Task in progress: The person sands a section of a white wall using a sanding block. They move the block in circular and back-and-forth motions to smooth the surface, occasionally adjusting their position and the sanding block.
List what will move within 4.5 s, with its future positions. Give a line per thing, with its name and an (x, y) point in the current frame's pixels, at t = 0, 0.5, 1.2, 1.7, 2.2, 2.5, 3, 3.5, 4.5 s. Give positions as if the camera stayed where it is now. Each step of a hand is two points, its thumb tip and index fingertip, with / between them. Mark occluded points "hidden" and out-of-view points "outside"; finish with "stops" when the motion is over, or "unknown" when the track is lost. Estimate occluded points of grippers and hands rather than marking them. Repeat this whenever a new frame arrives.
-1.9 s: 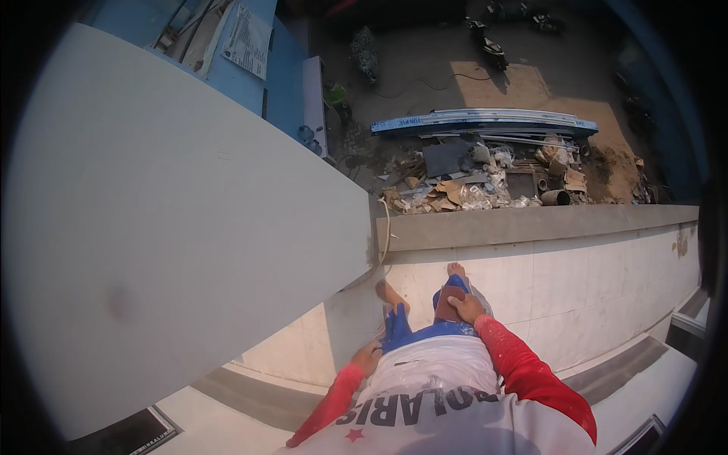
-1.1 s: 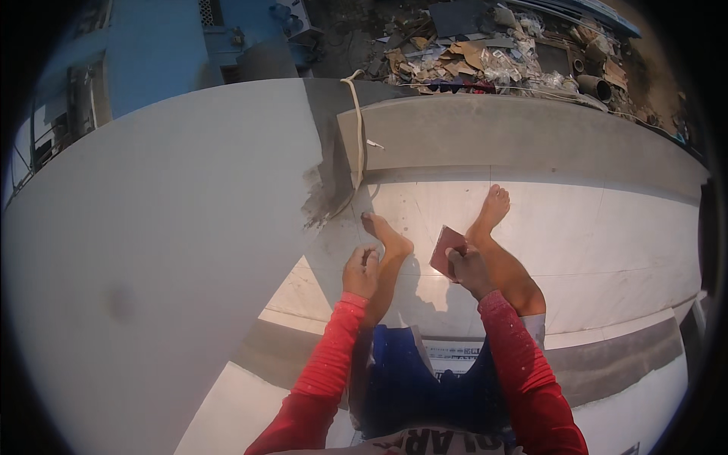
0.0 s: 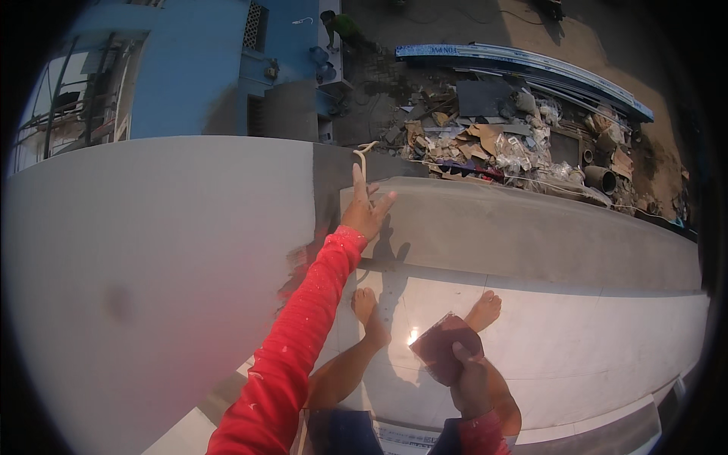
folded reddish-brown sandpaper: (446, 348) (481, 335) (474, 274) (309, 263) (318, 222) (316, 216) (324, 156) (321, 198) (279, 302)
left hand: (392, 202)/(379, 187) (407, 331)/(405, 310) (378, 331)/(382, 303) (369, 385)/(376, 372) (372, 384)/(376, 360) (363, 378)/(365, 355) (375, 379)/(375, 348) (366, 386)/(368, 353) (380, 381)/(388, 357)
right hand: (454, 345)/(450, 331) (492, 325)/(481, 313) (481, 285)/(480, 268) (303, 280)/(304, 244) (309, 239)/(323, 208) (304, 229)/(322, 198) (312, 166)/(333, 142) (314, 211)/(328, 181) (270, 334)/(271, 301)

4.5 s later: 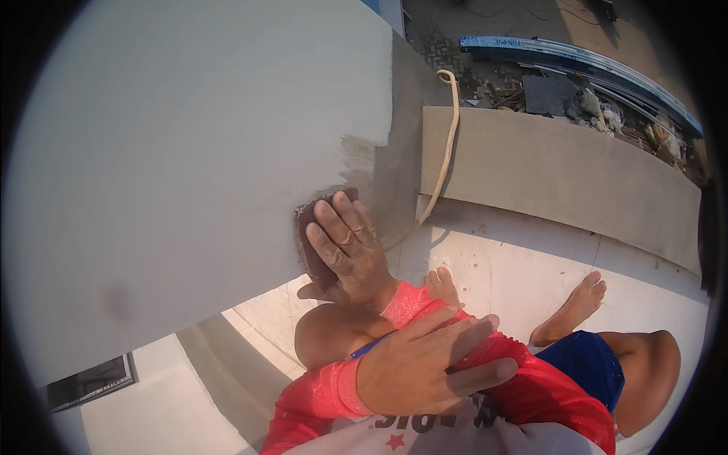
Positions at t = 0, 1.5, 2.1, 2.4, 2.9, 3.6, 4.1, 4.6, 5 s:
folded reddish-brown sandpaper: (322, 235) (320, 253) (390, 177) (480, 209) (433, 206) (394, 178) (331, 247) (293, 262) (288, 299)
left hand: (474, 394)/(515, 346) (469, 409)/(507, 381) (411, 369)/(413, 302) (350, 287)/(347, 204) (391, 248)/(369, 217) (412, 353)/(388, 259) (415, 403)/(415, 349) (403, 418)/(383, 409) (457, 440)/(448, 417)
right hand: (297, 292)/(307, 224) (327, 287)/(301, 277) (431, 204)/(415, 179) (477, 167)/(457, 155) (524, 215)/(424, 166) (365, 206)/(379, 137) (308, 281)/(316, 224) (283, 304)/(261, 271) (340, 283)/(333, 237)

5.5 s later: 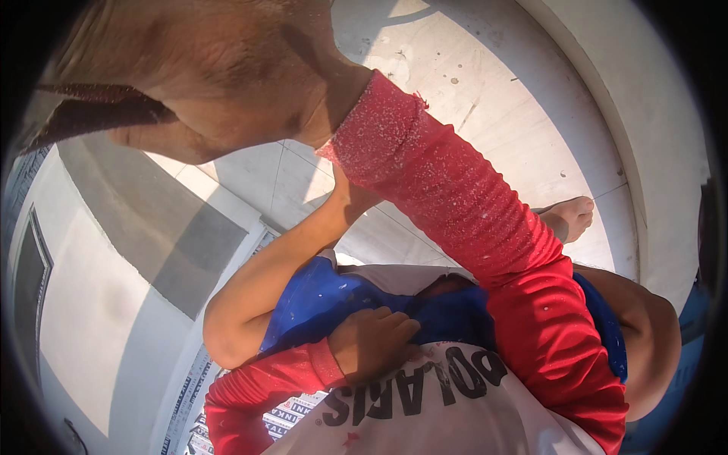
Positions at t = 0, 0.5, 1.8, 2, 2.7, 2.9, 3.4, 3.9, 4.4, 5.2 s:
folded reddish-brown sandpaper: (97, 115) outside outside hidden hidden outside hidden hidden hidden hidden
left hand: (417, 356)/(413, 331) (395, 344)/(377, 326) (331, 452)/(325, 422) (403, 412)/(429, 410) (431, 392)/(467, 382) (413, 379)/(446, 363) (397, 355)/(417, 319) (404, 360)/(433, 310) (423, 424)/(467, 379) (432, 385)/(470, 324)
right hand: (202, 57)/outside (300, 8)/outside unknown

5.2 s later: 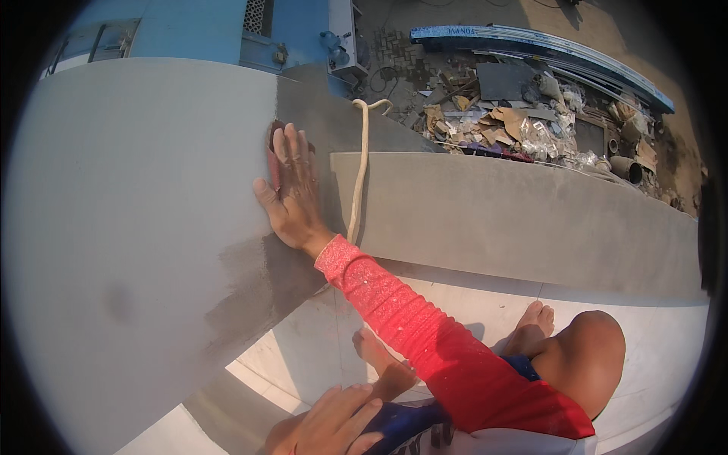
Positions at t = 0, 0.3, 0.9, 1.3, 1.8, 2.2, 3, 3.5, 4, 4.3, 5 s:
folded reddish-brown sandpaper: (280, 157) (254, 267) (301, 214) (307, 250) (310, 207) (292, 266) (310, 287) (287, 303) (294, 243) (312, 265) (322, 89)
left hand: (385, 435)/(378, 405) (394, 424)/(389, 397) (386, 453)/(377, 426) (384, 454)/(375, 429) (375, 451)/(384, 439) (379, 444)/(390, 439) (386, 454)/(383, 453) (388, 449)/(391, 443) (365, 441)/(377, 425) (364, 439)/(369, 423) (380, 430)/(386, 407)
right hand: (255, 185)/(282, 130) (230, 280)/(241, 219) (287, 228)/(305, 183) (295, 277)/(304, 228) (284, 242)/(304, 191) (257, 303)/(269, 246) (279, 317)/(267, 298) (296, 317)/(286, 291) (282, 271)/(288, 222) (297, 271)/(311, 231) (301, 91)/(327, 69)

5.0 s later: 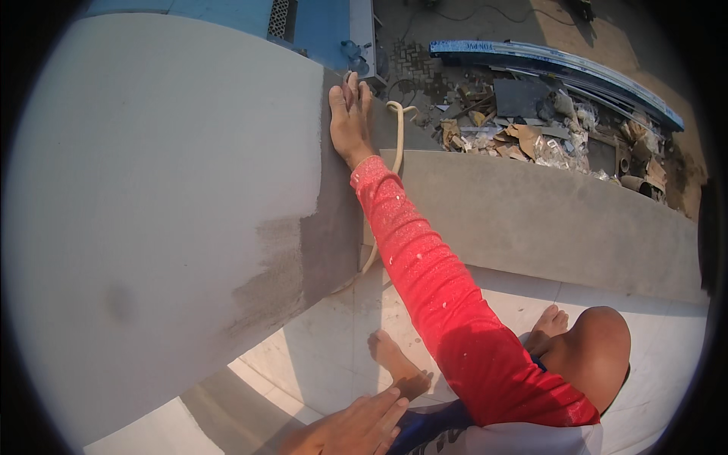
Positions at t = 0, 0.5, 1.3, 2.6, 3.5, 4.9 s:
folded reddish-brown sandpaper: (348, 91) (266, 133) (243, 286) (317, 268) (318, 250) (330, 258)
left hand: (396, 430)/(405, 403) (404, 415)/(410, 387) (407, 437)/(413, 413) (394, 429)/(383, 401) (399, 425)/(396, 392) (405, 425)/(386, 382)
right hand: (329, 91)/(352, 74) (251, 133)/(273, 86) (254, 299)/(251, 233) (302, 292)/(300, 241) (299, 251)/(318, 209) (314, 274)/(332, 233)

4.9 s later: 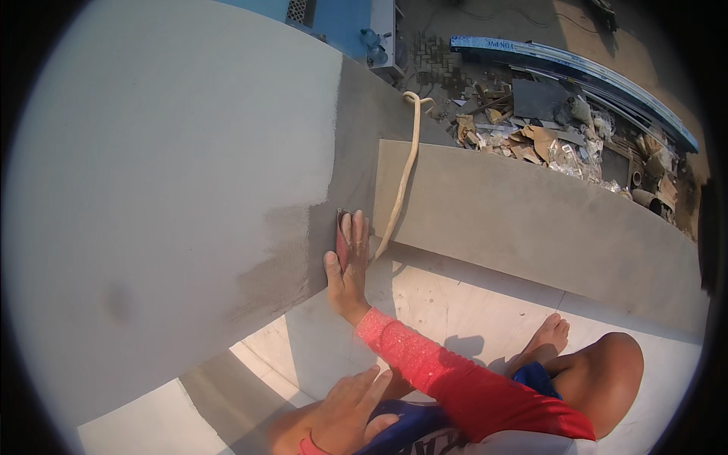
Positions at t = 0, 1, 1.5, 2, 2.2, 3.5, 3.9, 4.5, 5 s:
folded reddish-brown sandpaper: (344, 240) (285, 280) (250, 305) (302, 265) (362, 118) (308, 256) (360, 91) (373, 72) (353, 173)
left hand: (400, 421)/(387, 375) (398, 433)/(386, 385) (398, 450)/(401, 412) (399, 446)/(397, 414) outside/(400, 427) (374, 424)/(378, 413) (395, 430)/(401, 415) (408, 442)/(417, 427) outside/(415, 446)

